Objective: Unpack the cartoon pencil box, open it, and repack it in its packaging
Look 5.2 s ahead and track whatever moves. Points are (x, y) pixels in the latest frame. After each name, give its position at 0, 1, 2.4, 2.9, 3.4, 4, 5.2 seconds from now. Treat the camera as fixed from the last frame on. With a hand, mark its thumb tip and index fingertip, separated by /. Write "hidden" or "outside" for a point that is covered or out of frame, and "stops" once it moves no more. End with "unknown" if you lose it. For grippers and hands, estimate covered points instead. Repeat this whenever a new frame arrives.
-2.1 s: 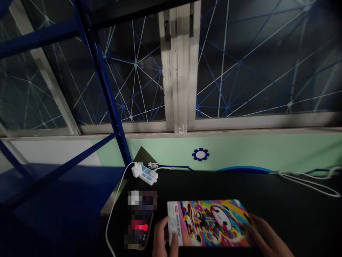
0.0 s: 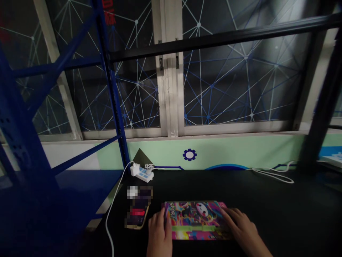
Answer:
colorful cartoon backing card: (197, 226) (199, 216) (230, 208) (283, 210) (248, 222) (204, 236) (204, 236)
cartoon pencil box: (194, 217) hidden (191, 208) (193, 207) (191, 197) (189, 198) (190, 213)
clear plastic blister tray: (194, 217) hidden (194, 207) (195, 206) (195, 196) stops
left hand: (167, 218)/(165, 208) (160, 217)/(155, 215) (170, 222)/(173, 208) (175, 217)/(171, 204) (167, 201)/(169, 196) (174, 209)/(171, 197) (163, 227)/(155, 210)
right hand: (220, 213)/(219, 211) (235, 220)/(231, 213) (201, 232)/(193, 211) (257, 220)/(241, 204) unknown

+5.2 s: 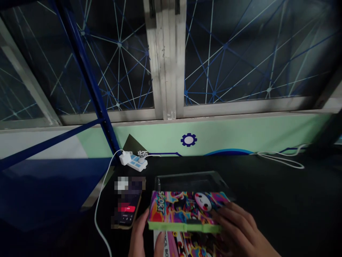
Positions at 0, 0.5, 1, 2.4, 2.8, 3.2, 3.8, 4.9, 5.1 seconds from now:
cartoon pencil box: (189, 211) (195, 235) (195, 233) (198, 228) (200, 228) (200, 230) (200, 235) (198, 227) (196, 225)
right hand: (224, 229)/(212, 214) outside/(213, 232) (227, 256)/(210, 216) (221, 209)/(218, 209) (184, 228)/(187, 213) (182, 232)/(189, 214) (185, 230)/(190, 223) outside/(239, 236) (231, 223)/(227, 202)

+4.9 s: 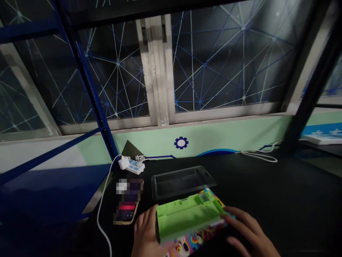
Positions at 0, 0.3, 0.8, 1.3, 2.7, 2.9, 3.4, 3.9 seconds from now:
colorful cartoon backing card: (197, 230) (197, 230) (197, 230) (197, 230) hidden (251, 178) (219, 181) (254, 186)
cartoon pencil box: (190, 216) (189, 216) (186, 188) (180, 181) (181, 185) (181, 185) (178, 186) (180, 189)
left hand: (162, 237)/(157, 205) (164, 238)/(159, 202) (162, 202)/(152, 183) (163, 191)/(156, 178) (178, 192)/(179, 183) (178, 192)/(179, 184) (177, 193)/(180, 183) (175, 189)/(177, 186)
right hand: (229, 237)/(222, 218) (216, 210)/(214, 194) (207, 192)/(206, 173) (195, 185)/(196, 171) unknown

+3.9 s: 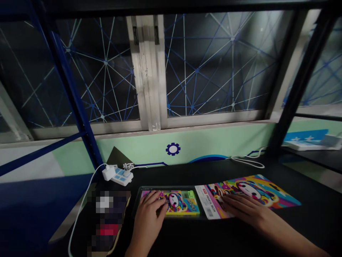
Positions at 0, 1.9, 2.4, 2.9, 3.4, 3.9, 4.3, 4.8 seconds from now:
colorful cartoon backing card: (246, 196) hidden (186, 216) (192, 241) (180, 227) (183, 233) (182, 234) (182, 237)
cartoon pencil box: (170, 203) (175, 210) (180, 219) (187, 231) (180, 219) (182, 224) (181, 225) (181, 227)
clear plastic blister tray: (171, 203) (189, 208) (188, 217) (187, 227) (179, 216) (181, 220) (181, 221) (181, 223)
left hand: (165, 204)/(167, 200) (141, 238)/(133, 217) (139, 233)/(131, 214) (143, 249)/(143, 255) (150, 245)/(145, 223) (155, 245)/(148, 223) (155, 246)/(147, 227) (150, 241)/(144, 220)

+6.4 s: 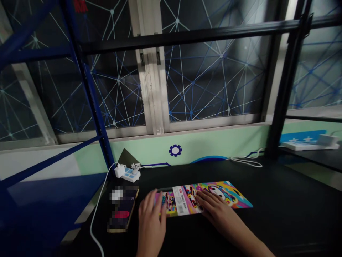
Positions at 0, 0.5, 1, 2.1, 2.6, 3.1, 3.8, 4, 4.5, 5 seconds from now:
colorful cartoon backing card: (212, 198) (245, 189) (194, 233) (178, 223) stops
cartoon pencil box: (175, 202) (174, 194) (176, 191) (174, 191) (175, 194) (179, 221) (182, 223) (183, 222) (185, 224) (182, 220)
clear plastic blister tray: (177, 201) (176, 193) (178, 191) (176, 187) stops
left hand: (163, 206)/(163, 194) (171, 197)/(170, 191) (170, 188)/(169, 191) (169, 195)/(162, 179) (154, 201)/(160, 193) (159, 243)/(155, 214) (159, 243)/(143, 203) (158, 244)/(143, 204) (158, 244)/(146, 205) (159, 238)/(153, 213)
right hand: (203, 209)/(193, 197) (238, 198)/(225, 187) (178, 254)/(163, 236) (188, 199)/(184, 182) (198, 199)/(190, 189) (202, 238)/(193, 215) (199, 210)/(193, 203) (199, 200)/(195, 199) (203, 193)/(205, 204) (203, 213)/(196, 205)

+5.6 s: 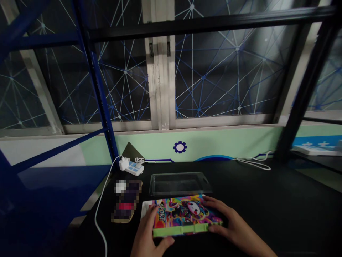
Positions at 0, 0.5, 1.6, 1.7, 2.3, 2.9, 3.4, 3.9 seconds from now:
left hand: (162, 237)/(157, 207) (161, 230)/(158, 207) (159, 215)/(154, 204) (161, 214)/(153, 201) (160, 225)/(151, 201) (157, 210)/(155, 201) (158, 194)/(154, 196) (159, 194)/(153, 194)
right hand: (209, 227)/(201, 203) (208, 224)/(201, 203) (210, 213)/(204, 197) (208, 212)/(204, 200) (207, 212)/(205, 199) (209, 215)/(205, 197) (204, 220)/(200, 198) (203, 222)/(200, 199)

